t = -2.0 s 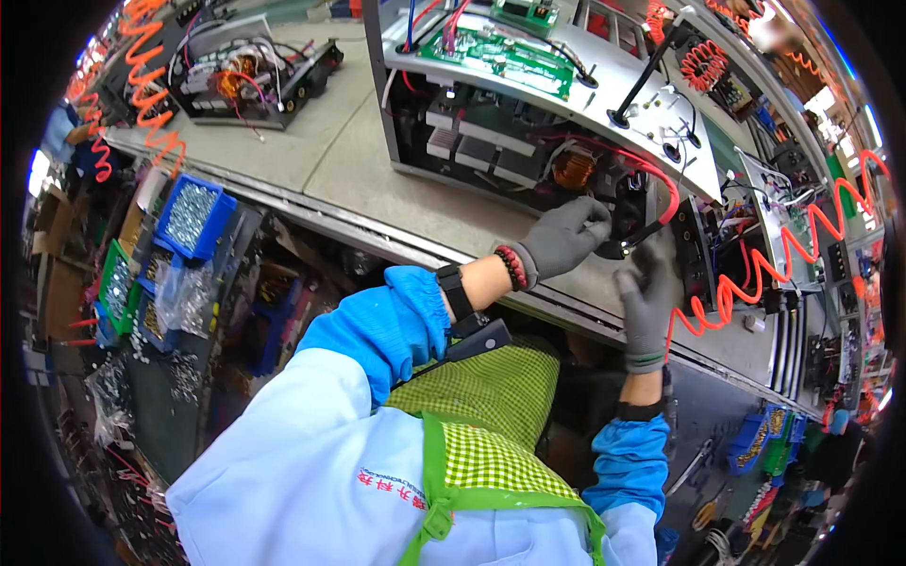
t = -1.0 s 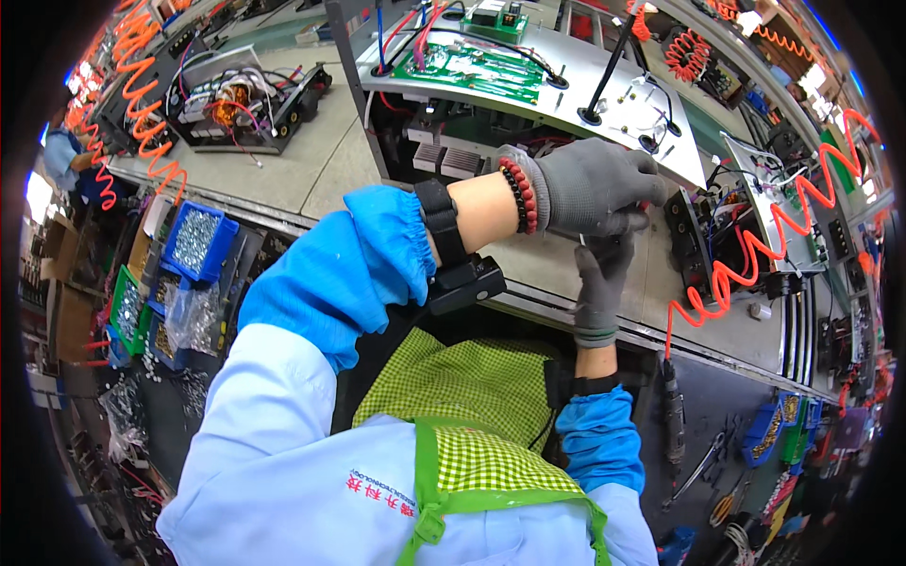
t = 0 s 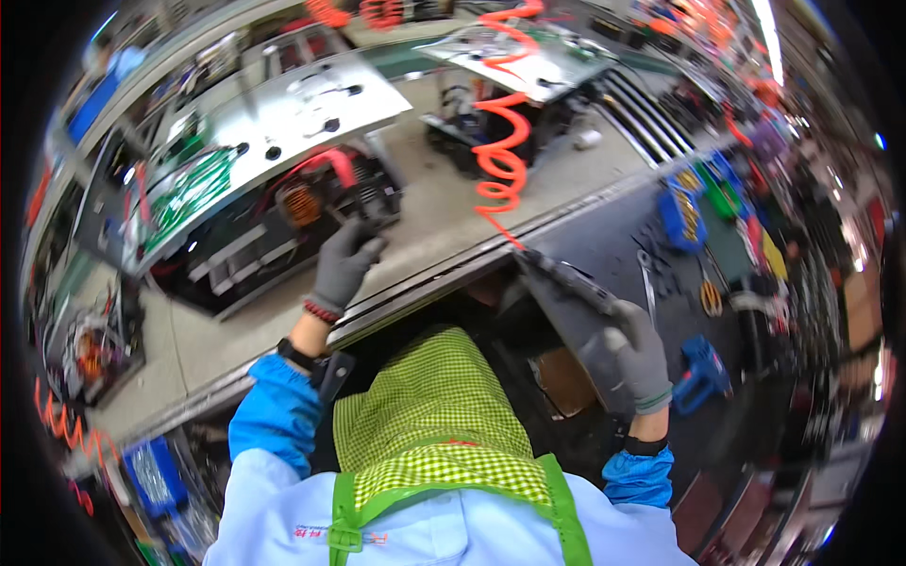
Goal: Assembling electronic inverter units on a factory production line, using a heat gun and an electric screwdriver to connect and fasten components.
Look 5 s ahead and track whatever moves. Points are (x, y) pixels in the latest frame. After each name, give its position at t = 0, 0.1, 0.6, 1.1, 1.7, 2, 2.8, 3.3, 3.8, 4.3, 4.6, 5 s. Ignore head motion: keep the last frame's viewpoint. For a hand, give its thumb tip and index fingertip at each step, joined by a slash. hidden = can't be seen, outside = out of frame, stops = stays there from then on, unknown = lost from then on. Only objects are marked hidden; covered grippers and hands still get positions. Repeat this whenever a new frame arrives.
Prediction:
blue heat gun: (701, 371) (701, 371) (705, 373) (742, 375) (615, 290) (533, 315) (513, 307) (513, 307) (506, 304) stops
red wire bundle with black sleeve: (344, 173) (348, 164) (355, 167) (360, 166) (366, 162) (359, 159) (352, 163) stops
left hand: (380, 244)/(378, 238) (385, 231)/(384, 226) (383, 229)/(391, 229) (382, 224)/(388, 209) (360, 199)/(373, 196) (398, 232)/(399, 217) (334, 286)/(325, 272) stops
right hand: (606, 343)/(613, 314) (666, 358)/(683, 342) (676, 388)/(700, 389) (714, 375)/(716, 375) (600, 380)/(600, 322) (558, 402)/(532, 366) (549, 394)/(514, 333) (548, 393)/(515, 330) (543, 389)/(508, 329) stops

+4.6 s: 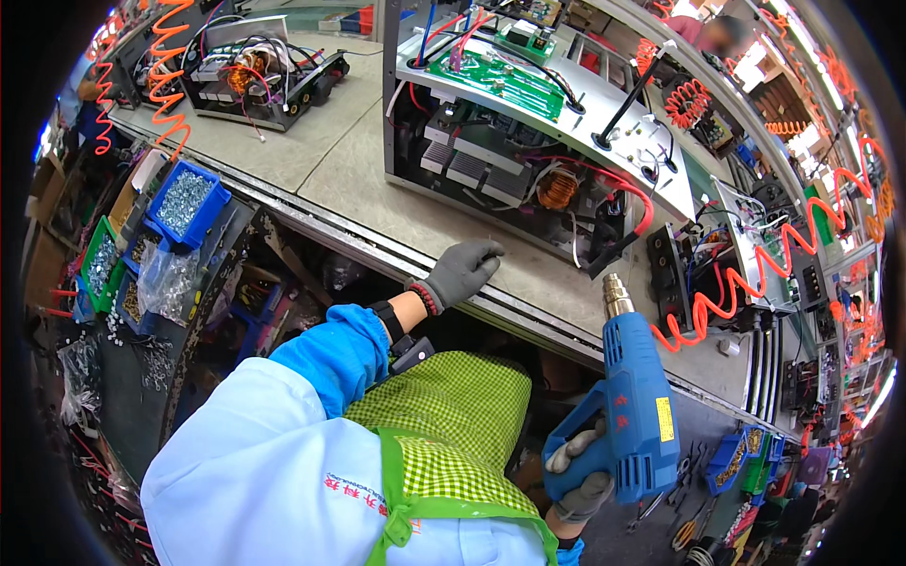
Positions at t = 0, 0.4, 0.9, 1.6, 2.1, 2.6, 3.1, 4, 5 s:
blue heat gun: (634, 408) (630, 405) (625, 403) (625, 408) (640, 408) (641, 412) (703, 483) (638, 560) (638, 560)
left hand: (495, 262)/(500, 251) (496, 259)/(500, 247) (496, 261)/(499, 249) (496, 262)/(500, 250) (496, 263)/(501, 250) (497, 264)/(502, 253) (489, 263)/(493, 254) (594, 71)/(613, 73) (637, 205)/(638, 200)
right hand: (599, 486)/(601, 421) (596, 485)/(598, 420) (594, 484)/(594, 420) (594, 483)/(594, 419) (603, 484)/(606, 418) (605, 492)/(613, 420) (651, 524)/(671, 484) (679, 501)/(701, 492) (647, 215)/(638, 197)

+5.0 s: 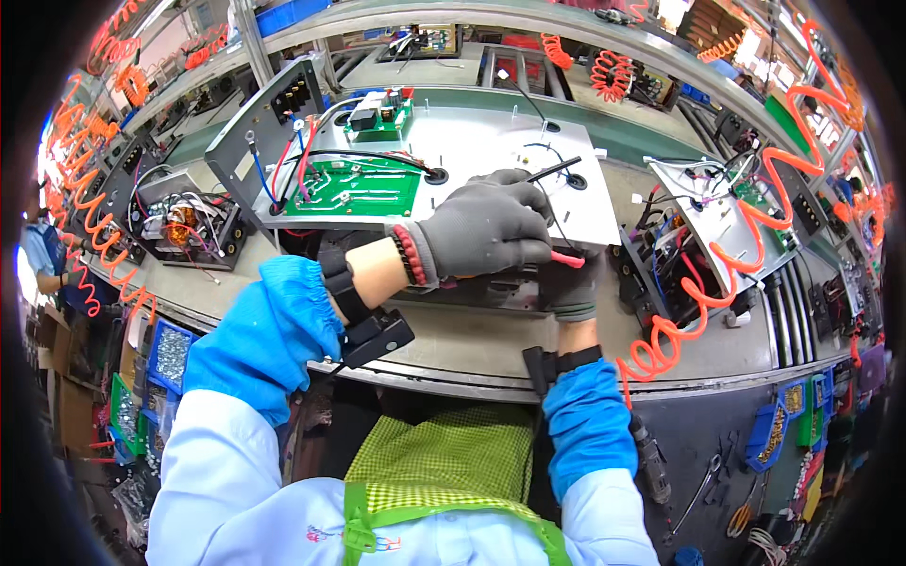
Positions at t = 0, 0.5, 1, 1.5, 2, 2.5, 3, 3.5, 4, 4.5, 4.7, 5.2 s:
second inverter unit with silver top plate: (705, 233) (705, 233) (705, 233) (705, 233) (705, 233) (705, 233) (705, 233) (705, 233) (711, 231) (712, 239) (741, 246) (791, 294)
red wire bundle with black sleeve: (566, 259) (566, 256) (561, 251) (547, 246) hidden hidden hidden (536, 247) (499, 252) stops
left hand: (534, 254)/(537, 245) (537, 250)/(532, 208) (539, 249)/(534, 204) (516, 240)/(527, 198) (525, 240)/(535, 199) (528, 244)/(545, 196) (528, 210)/(528, 200) (530, 196)/(519, 196) (515, 195)/(509, 176) (395, 321)/(398, 324) (372, 301)/(386, 315) (393, 326)/(397, 324)
right hand: (577, 236)/(561, 220) (558, 256)/(556, 241) (580, 252)/(560, 232) (568, 242)/(545, 236) (614, 253)/(596, 245) (571, 238)/(575, 229) (539, 238)/(539, 221) (540, 261)/(560, 234) (621, 286)/(629, 257) (659, 296)/(669, 261) (696, 308)/(708, 278) (620, 247)/(628, 229)

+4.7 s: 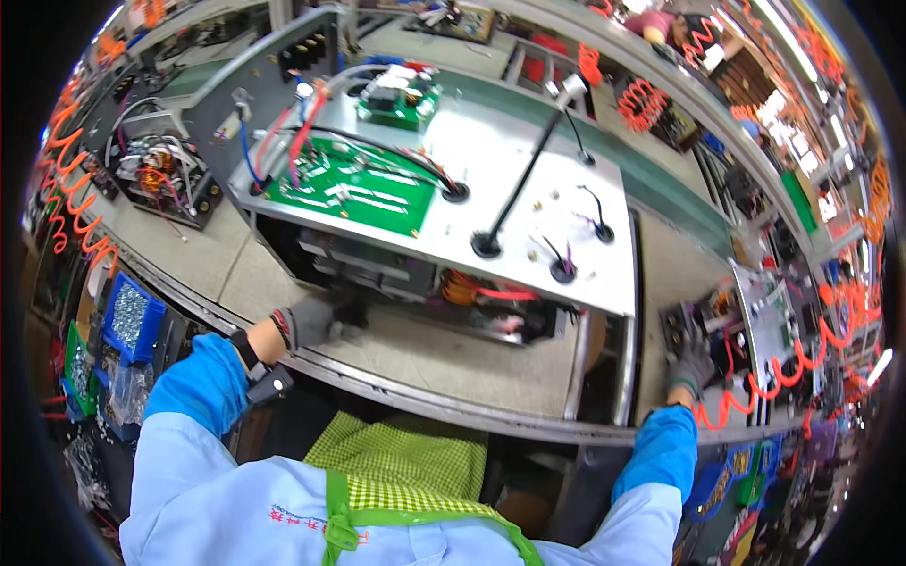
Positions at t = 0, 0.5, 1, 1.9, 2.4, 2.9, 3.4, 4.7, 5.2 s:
inverter unit with silver top plate and green circuit board: (439, 212) (414, 201) (477, 193) (346, 203) (416, 207) (470, 206) (471, 213) stops
second inverter unit with silver top plate: (739, 328) (783, 419) stops
short red wire with black sleeve and ring terminal: hidden hidden hidden hidden (332, 293) (332, 293) (332, 293) (332, 293) (361, 279)
left hand: (347, 294)/(359, 310) (366, 325)/(370, 324) (366, 206)/(370, 211) (316, 345)/(312, 326) (299, 251)/(306, 241) (279, 272)/(275, 239) unknown
right hand: (670, 358)/(688, 331) (609, 282)/(621, 266) (548, 304)/(555, 285) (506, 155)/(514, 146) (569, 314)/(592, 300) (491, 313)/(500, 297) (458, 398)/(457, 381) (439, 347)/(456, 320) (381, 303)/(398, 292)

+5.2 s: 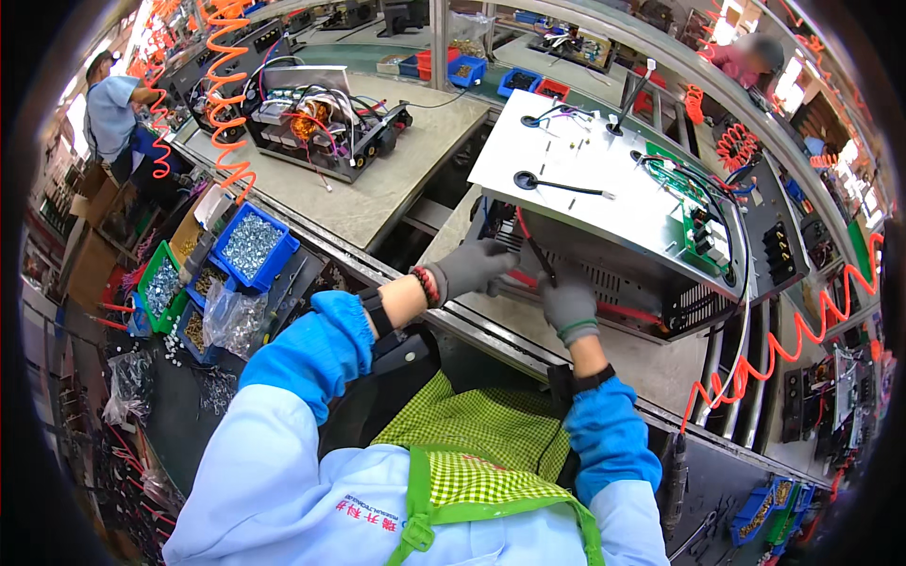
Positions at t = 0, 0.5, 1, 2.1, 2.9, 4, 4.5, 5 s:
thick red cable: (602, 307) (602, 307) (602, 307) (579, 319) (602, 311) stops
short red wire with black sleeve and ring terminal: (535, 248) (510, 242) (517, 223) (520, 230) hidden hidden hidden hidden
left hand: (523, 264)/(516, 267) (525, 241)/(528, 243) (531, 232)/(525, 243) (519, 249)/(510, 250) (409, 295)/(419, 262) (209, 262)/(210, 252) (202, 250)/(205, 246) (205, 256)/(207, 255)
right hand: (537, 275)/(549, 271) (515, 277)/(491, 275) (502, 265)/(508, 258) (512, 298)/(516, 280) (535, 297)/(542, 287) (341, 300)/(341, 289) (336, 303)/(338, 294) (342, 305)/(343, 297)

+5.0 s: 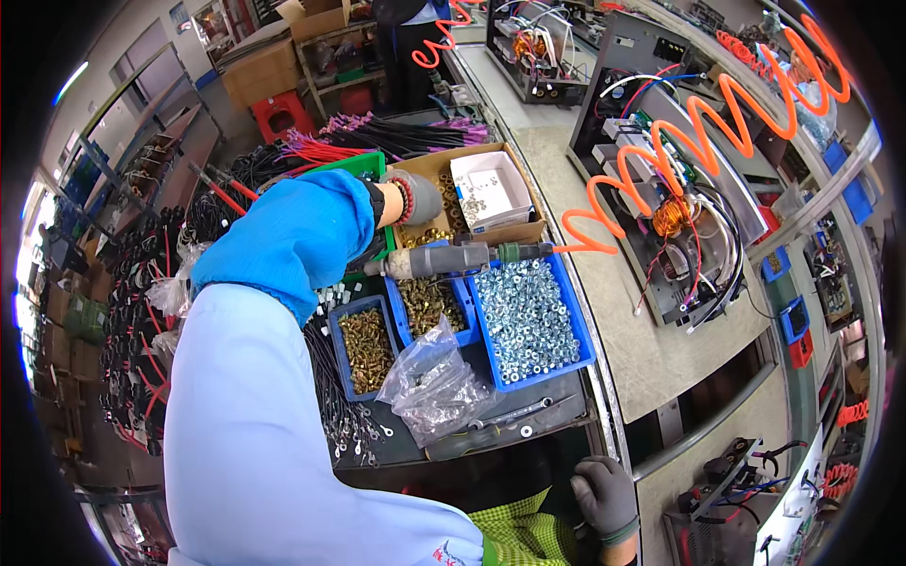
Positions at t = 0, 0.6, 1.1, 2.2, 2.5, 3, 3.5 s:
thick red cable: (682, 556) (682, 556) (682, 556) (686, 556) outside stops
left hand: (419, 215)/(420, 212) (413, 214)/(416, 205) (610, 319)/(621, 310) (721, 518)/(733, 495) (720, 504)/(718, 492) stops
right hand: (574, 482)/(580, 471) (578, 491)/(583, 478) (614, 480)/(654, 439) (694, 516)/(698, 513) (660, 548)/(658, 540) (680, 503)/(682, 502) (679, 498)/(684, 491)

